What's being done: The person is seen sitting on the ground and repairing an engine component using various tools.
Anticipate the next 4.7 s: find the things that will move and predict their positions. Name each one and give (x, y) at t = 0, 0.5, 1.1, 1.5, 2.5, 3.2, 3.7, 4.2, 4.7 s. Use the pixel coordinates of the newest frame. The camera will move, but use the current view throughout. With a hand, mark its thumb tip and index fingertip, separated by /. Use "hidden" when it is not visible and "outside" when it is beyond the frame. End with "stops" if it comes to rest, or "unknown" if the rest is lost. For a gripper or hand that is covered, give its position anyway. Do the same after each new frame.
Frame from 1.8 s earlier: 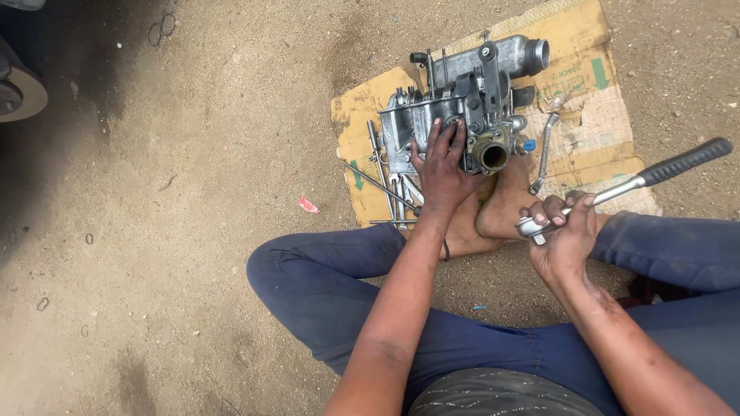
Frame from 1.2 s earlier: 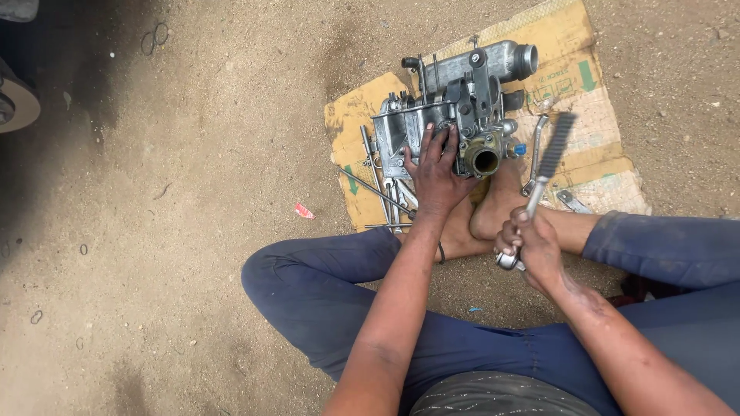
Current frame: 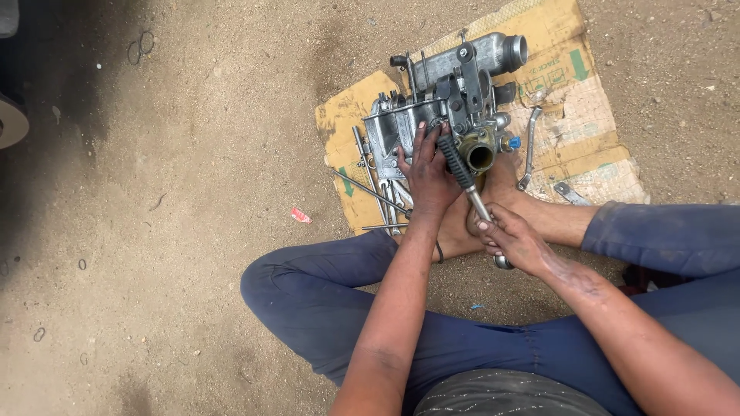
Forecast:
ratchet wrench with black grip: (474, 199) (460, 241) (452, 238) (596, 146) (594, 129) (587, 135) (583, 114) (567, 120) (575, 117)
grey metal engine assembly: (443, 110) (443, 110) (443, 110) (443, 110) (451, 107) (452, 106) (467, 104) stops
left hand: (474, 168)/(447, 127) (480, 175)/(446, 124) (473, 173)/(446, 126) (478, 176)/(447, 125) (495, 161)/(477, 135) (480, 164)/(470, 137) (477, 213)/(450, 164) (431, 201)/(423, 177) (502, 185)/(475, 137)
right hand: (479, 236)/(477, 237) (477, 258)/(475, 257) (477, 255)/(466, 240) (565, 185)/(557, 160) (568, 155)/(566, 134) (561, 155)/(562, 139) (550, 136)/(588, 111) (541, 144)/(578, 117) (531, 155)/(545, 113)

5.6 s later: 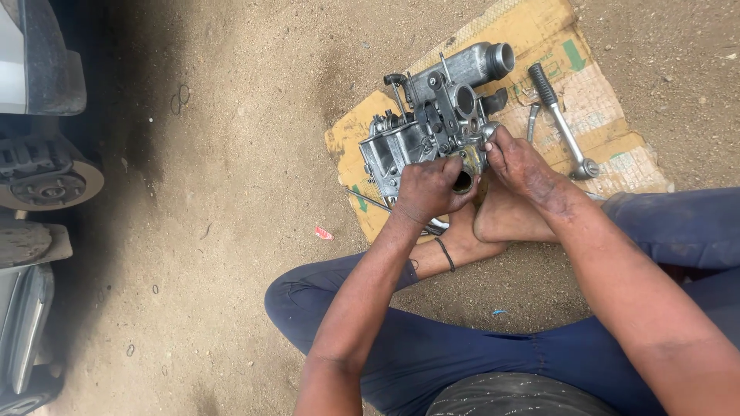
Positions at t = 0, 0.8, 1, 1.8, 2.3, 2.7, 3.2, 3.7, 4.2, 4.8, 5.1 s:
long flat screwdriver with black handle: (382, 206) (382, 206) (382, 206) (382, 206) (382, 206) (382, 206) (382, 206) (382, 206) (382, 206) (373, 217) (374, 225)
brass-coloured flanged pipe housing: (464, 176) (464, 164) (464, 175) (455, 179) (460, 176) (464, 183) (466, 188) (459, 184) (448, 179) stops
grey metal engine assembly: (432, 125) (428, 119) (425, 121) (419, 135) (432, 137) (430, 133) (430, 139) (432, 139) (422, 145) (420, 129) (420, 129)
left hand: (476, 177)/(455, 166) (479, 177)/(460, 169) (479, 182)/(460, 174) (491, 183)/(450, 151) (480, 180)/(458, 154) (482, 184)/(459, 163) (479, 185)/(460, 169) (478, 187)/(459, 168) (377, 215)/(375, 225) (381, 206)/(381, 205) (396, 220)/(392, 216)
right hand: (486, 144)/(490, 141) (492, 141)/(492, 142) (492, 144)/(491, 143) (488, 142)/(492, 146) (488, 146)/(489, 144) (488, 149)/(488, 145) (490, 152)/(487, 148) (489, 152)/(491, 149) (486, 151)/(490, 149) (491, 224)/(489, 214) (442, 268)/(422, 223)

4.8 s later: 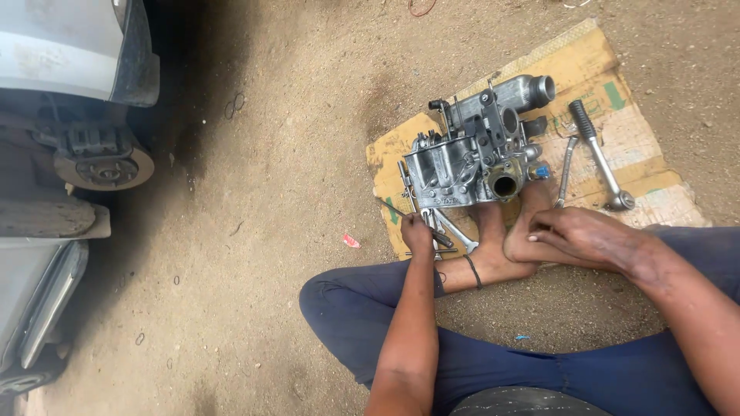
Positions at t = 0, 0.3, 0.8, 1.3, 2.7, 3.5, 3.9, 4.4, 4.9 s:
long flat screwdriver with black handle: (413, 222) (420, 214) (609, 224) (613, 228) (622, 190) (613, 211) (609, 204) (608, 210) (643, 204)
brass-coloured flanged pipe housing: (504, 183) (504, 183) (504, 183) (489, 179) (489, 182) (491, 182) (485, 180) (471, 186) (521, 178)
left hand: (417, 216)/(417, 216) (438, 224)/(435, 220) (525, 201)/(472, 165) (505, 184)/(485, 171) (499, 189)/(484, 171) (502, 189)/(488, 169) (494, 191)/(481, 170) (482, 192)/(472, 174) (564, 232)/(547, 212)
right hand: (535, 238)/(532, 229) (483, 272)/(467, 227) (679, 275)/(661, 243) (684, 262)/(669, 239) (678, 209)/(663, 192) (670, 244)/(651, 214) (666, 240)/(640, 205) (648, 247)/(629, 205) (719, 240)/(691, 207)

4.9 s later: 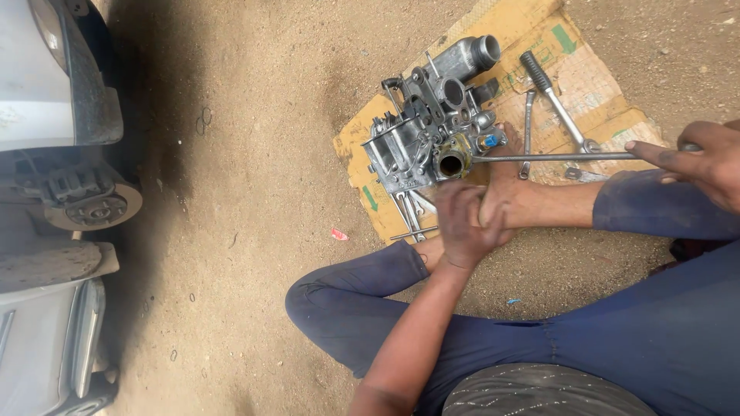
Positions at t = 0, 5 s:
brass-coloured flanged pipe housing: (452, 162) (457, 179)
left hand: (505, 206)/(482, 191) (479, 182)/(451, 162)

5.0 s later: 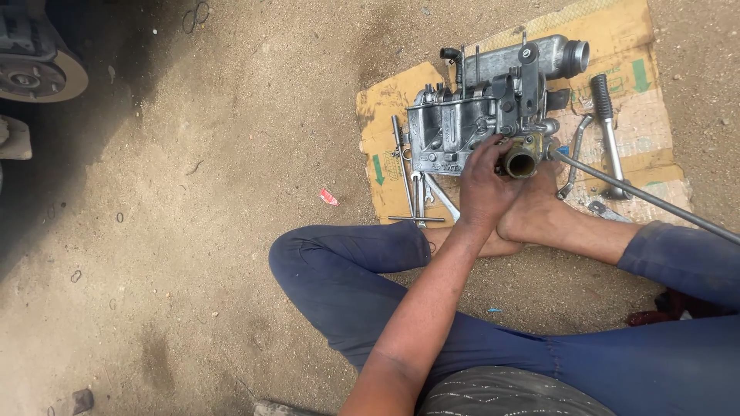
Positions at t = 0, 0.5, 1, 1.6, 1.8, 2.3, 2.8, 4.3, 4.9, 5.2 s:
long flat screwdriver with black handle: hidden hidden (635, 225) (286, 246) (243, 364) (429, 190) (432, 188) (440, 182) (433, 172) (433, 174)
brass-coloured flanged pipe housing: (521, 161) (522, 149) (516, 156) (516, 156) (516, 156) (519, 150) (533, 143) (527, 139) (524, 136) (524, 143)
left hand: (528, 171)/(507, 142) (528, 159)/(502, 135) (504, 172)/(478, 138) (323, 281)/(336, 263) (272, 329)/(269, 308) (416, 202)/(419, 196) (420, 199)/(424, 191) (429, 192)/(430, 183) (427, 180)/(429, 172) (425, 182)/(426, 174)

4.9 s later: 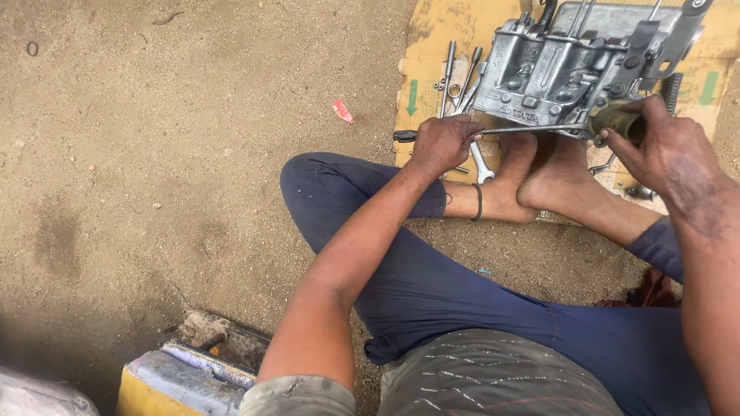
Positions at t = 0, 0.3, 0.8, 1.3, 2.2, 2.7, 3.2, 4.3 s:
long flat screwdriver with black handle: (488, 132) (487, 134) (490, 142) (508, 158) (435, 106) (421, 116) (434, 117) (515, 115)
brass-coloured flanged pipe housing: (616, 124) (612, 131) (618, 129) (664, 137) (693, 160) (718, 167) (707, 174) (642, 182)
black rubber seal ring: hidden hidden hidden hidden (689, 162) (714, 169) (699, 176) (622, 183)
left hand: (478, 137)/(482, 130) (476, 139)/(477, 131) (479, 151)/(480, 142) (489, 160)/(491, 151) (423, 122)/(420, 118) (408, 141)/(405, 130) (427, 135)/(410, 120) (632, 205)/(626, 194)
right hand: (608, 140)/(639, 120) (604, 143)/(632, 122) (605, 146)/(636, 126) (692, 124)/(701, 127) outside/(689, 145) (730, 164)/(704, 174) outside/(708, 160) (695, 183)/(650, 160)

